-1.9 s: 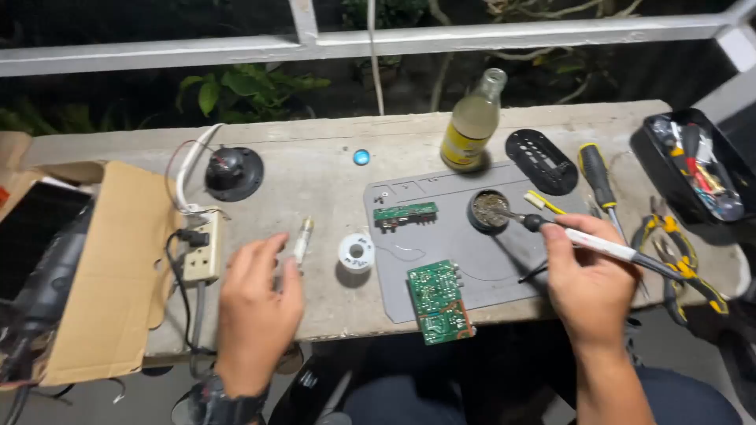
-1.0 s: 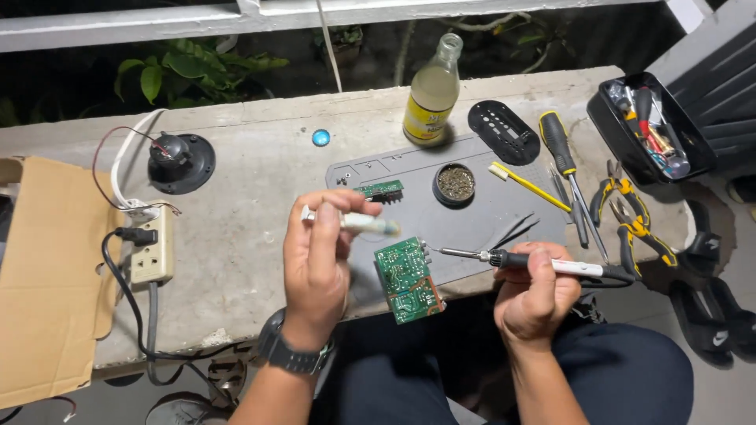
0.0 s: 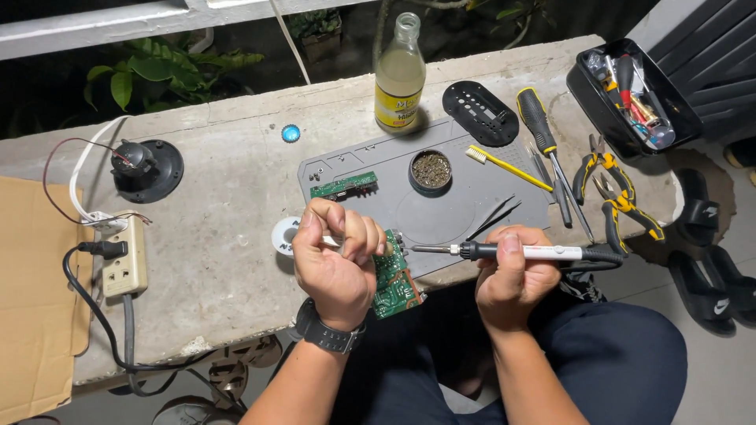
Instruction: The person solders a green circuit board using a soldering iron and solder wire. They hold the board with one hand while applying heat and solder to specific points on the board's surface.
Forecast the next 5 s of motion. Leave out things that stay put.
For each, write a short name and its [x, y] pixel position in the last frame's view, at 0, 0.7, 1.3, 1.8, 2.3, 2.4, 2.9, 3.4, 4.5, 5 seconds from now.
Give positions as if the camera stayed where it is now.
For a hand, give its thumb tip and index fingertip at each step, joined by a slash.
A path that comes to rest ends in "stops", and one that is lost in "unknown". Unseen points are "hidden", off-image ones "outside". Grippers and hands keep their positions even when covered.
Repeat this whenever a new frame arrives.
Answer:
flux syringe: [339, 242] [340, 240] [344, 244] [345, 243] [241, 226] [206, 237] [229, 249] [222, 246] stops
left hand: [316, 215]/[336, 233] [320, 213]/[338, 232] [326, 216]/[346, 236] [327, 216]/[347, 234] [210, 216]/[212, 206] [185, 229]/[181, 227] [223, 268]/[208, 275] [407, 335]/[364, 253] [404, 317]/[366, 256] [406, 319]/[366, 258]

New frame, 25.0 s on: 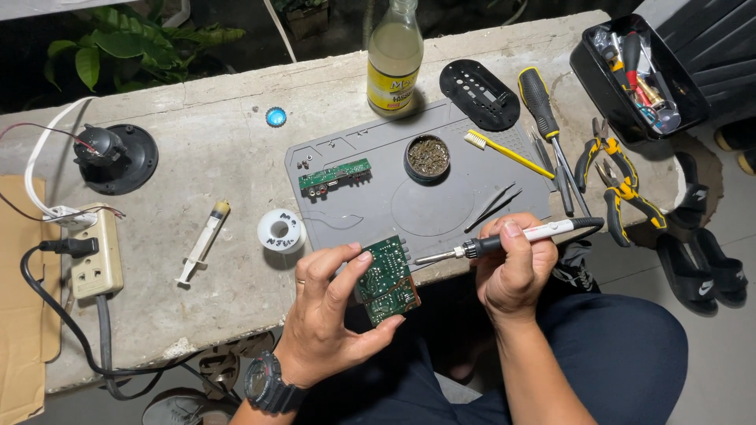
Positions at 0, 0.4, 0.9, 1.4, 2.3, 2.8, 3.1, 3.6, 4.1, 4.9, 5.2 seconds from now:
black and white soldering iron: [496, 242] [514, 237] [509, 235] [508, 232] [505, 232] [494, 240] [492, 240] [488, 241] [485, 241] [484, 255] [485, 255]
flux syringe: [204, 242] [204, 242] [204, 242] [204, 242] [250, 277] [320, 238] [341, 240] stops
left hand: [401, 315]/[367, 260] [400, 316]/[366, 259] [401, 310]/[360, 246] [396, 316]/[353, 236] [228, 275]/[232, 260] [284, 214]/[313, 197] [316, 216]/[335, 200] [316, 217]/[335, 204] stops
right hand: [510, 227]/[496, 239] [528, 223]/[513, 234] [525, 221]/[509, 230] [521, 219]/[505, 228] [515, 221]/[504, 223] [506, 224]/[493, 232] [502, 223]/[490, 231] [498, 224]/[486, 232] [495, 223]/[484, 232] [493, 238]/[484, 249] [492, 238]/[484, 250]

